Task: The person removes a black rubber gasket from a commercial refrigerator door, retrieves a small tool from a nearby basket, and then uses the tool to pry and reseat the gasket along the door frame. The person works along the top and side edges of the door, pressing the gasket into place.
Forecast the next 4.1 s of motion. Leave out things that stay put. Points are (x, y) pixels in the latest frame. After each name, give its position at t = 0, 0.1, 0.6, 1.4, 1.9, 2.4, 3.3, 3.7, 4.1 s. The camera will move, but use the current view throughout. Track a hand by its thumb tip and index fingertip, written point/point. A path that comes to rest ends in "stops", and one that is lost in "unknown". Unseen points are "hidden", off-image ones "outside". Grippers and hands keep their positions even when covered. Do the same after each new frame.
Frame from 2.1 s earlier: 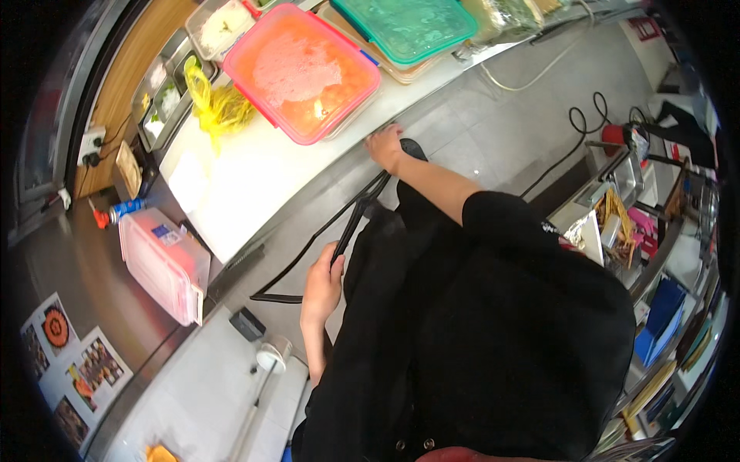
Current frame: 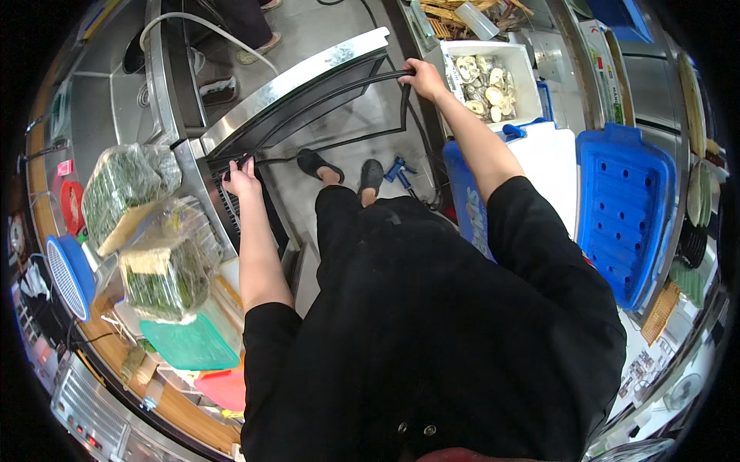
black rubber gasket: (324, 102) (323, 94) (301, 99) (294, 71) (294, 65) (287, 78) stops
left hand: (233, 161)/(223, 171) (228, 153)/(223, 156) (233, 154)/(219, 158) (228, 151)/(220, 153) (223, 150)/(222, 152) (223, 158)/(220, 161) stops
right hand: (401, 81)/(406, 70) (401, 73)/(404, 63) (393, 51)/(392, 42) (385, 23)/(384, 16) (381, 17)/(377, 11) (370, 13)/(364, 13) (365, 16)/(357, 13) (366, 15)/(357, 9) (365, 12)/(357, 6)

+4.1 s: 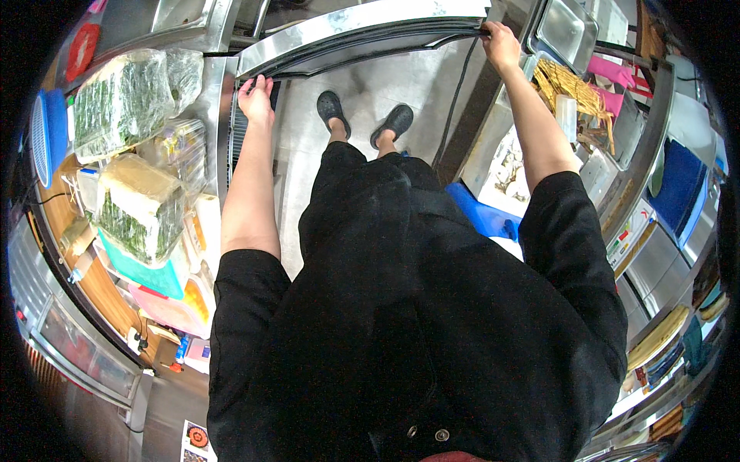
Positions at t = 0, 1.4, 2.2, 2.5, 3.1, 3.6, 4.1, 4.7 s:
black rubber gasket: (368, 37) (444, 94) (369, 46) (370, 43) (365, 33) stops
left hand: (260, 76)/(250, 80) (401, 112)/(399, 94) (260, 80)/(259, 69) (260, 84)/(257, 73) stops
right hand: (484, 36)/(483, 25) (498, 97)/(502, 72) (466, 56)/(477, 46) (465, 46)/(478, 39) (470, 27)/(476, 17) stops

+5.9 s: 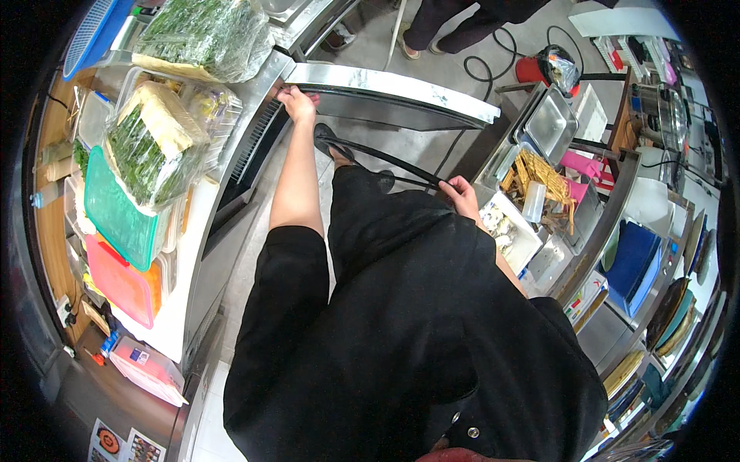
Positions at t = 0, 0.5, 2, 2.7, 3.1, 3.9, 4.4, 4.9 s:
black rubber gasket: (382, 157) (387, 156) (347, 107) (345, 106) (347, 105) (370, 126) (379, 179) (422, 192)
left hand: (293, 85)/(291, 88) (295, 89)/(291, 91) (294, 88)/(293, 86) (297, 89)/(296, 88) (299, 90)/(297, 90) (301, 104)/(287, 98) (356, 176)/(355, 147) (348, 163)/(342, 157)
right hand: (439, 185)/(446, 190) (438, 193)/(447, 197) (355, 90)/(381, 75) (355, 87)/(379, 72) (356, 87)/(378, 72) (402, 141)/(413, 133) (392, 192)/(399, 183) (446, 227)/(443, 232)

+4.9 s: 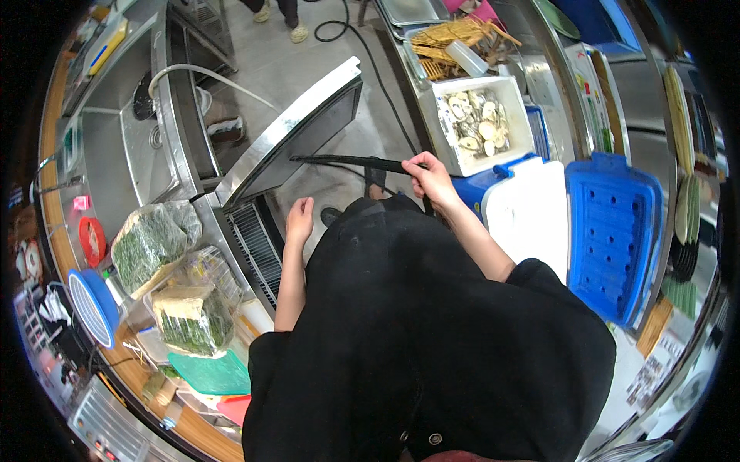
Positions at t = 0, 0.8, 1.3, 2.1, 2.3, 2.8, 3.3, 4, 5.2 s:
black rubber gasket: (361, 162) (350, 118) (346, 106) (337, 102) (338, 101) (350, 102) (403, 126) (412, 128) (489, 205)
stainless steel refrigerator door: (295, 133) (280, 151) (282, 156) (282, 149) (281, 145) (278, 144) (277, 148) (278, 147) (298, 131)
left hand: (312, 199)/(307, 198) (322, 114)/(312, 88) (321, 115)/(310, 88) (320, 110)/(301, 87) (319, 111)/(300, 88) (343, 86)/(322, 70) (346, 90)/(327, 62) (346, 86)/(338, 54) (348, 90)/(351, 74)
right hand: (404, 161)/(410, 165) (361, 87)/(357, 104) (351, 85)/(345, 99) (351, 80)/(340, 92) (351, 81)/(339, 93) (347, 81)/(340, 90) (342, 82)/(344, 87) (345, 79)/(338, 89) (683, 302)/(673, 272)

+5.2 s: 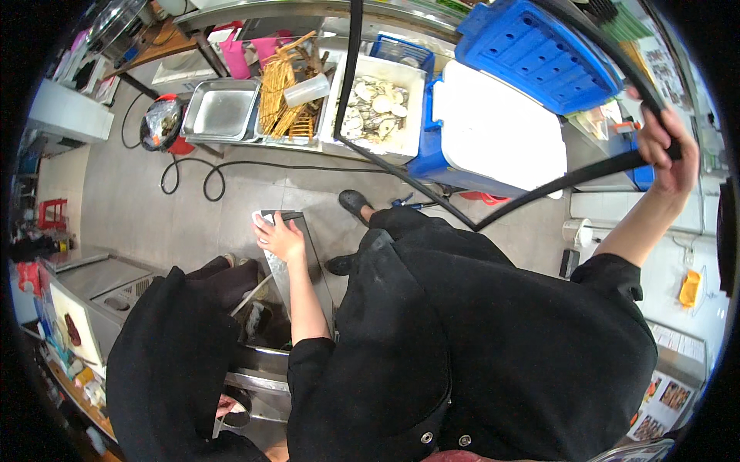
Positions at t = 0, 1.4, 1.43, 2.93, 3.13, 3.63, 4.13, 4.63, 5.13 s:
black rubber gasket: (476, 226) (469, 95) (473, 97) (500, 110) stops
stainless steel refrigerator door: (298, 271) (281, 253) (281, 248) (310, 261) (317, 268) (329, 263) (344, 289) stops
left hand: (290, 223)/(276, 213) (292, 227)/(275, 216) (293, 226)/(276, 215) (342, 262)/(309, 243) (359, 264)/(324, 255) (382, 267)/(353, 269) (472, 259)/(460, 261) (489, 251)/(478, 254) (492, 239)/(483, 243)
right hand: (659, 107)/(628, 84) (495, 167)/(498, 171) (494, 167)/(496, 170) (518, 202)/(531, 181) (516, 203)/(527, 179) (553, 193)/(551, 185) (642, 127)/(641, 123) (632, 61)/(628, 48) (648, 53)/(647, 49)

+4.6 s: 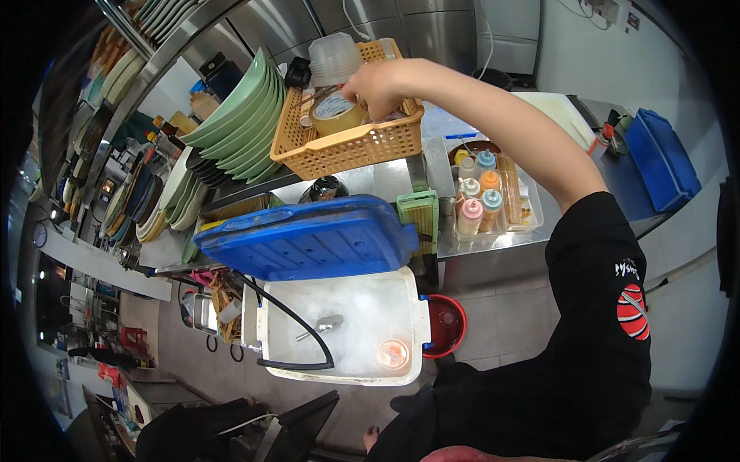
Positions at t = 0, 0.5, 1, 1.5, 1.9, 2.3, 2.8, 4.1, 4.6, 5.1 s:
stainless steel refrigerator door: (298, 425) (298, 425) (298, 425) (298, 425) (298, 425) (298, 425) (298, 425) (311, 426) (312, 422) (311, 414)
small thin metal tool: hidden (379, 36) hidden hidden hidden (393, 21) (374, 339) (307, 433) (305, 431) (301, 427)
left hand: (375, 423)/(372, 423) (380, 412)/(378, 414) (388, 418)/(388, 420) (445, 430)/(446, 435) (433, 431)/(434, 433) (400, 434)/(406, 433) (320, 438)/(322, 438) (313, 429)/(319, 431) (314, 427)/(318, 428) (307, 424)/(311, 429)
right hand: (373, 114)/(358, 95) (381, 46)/(377, 40) (375, 100)/(374, 87) (376, 86)/(376, 79) (390, 62)/(392, 57) outside/(401, 5) (377, 342)/(371, 331) (310, 431)/(310, 428) (309, 431)/(310, 426) (303, 425)/(303, 420)

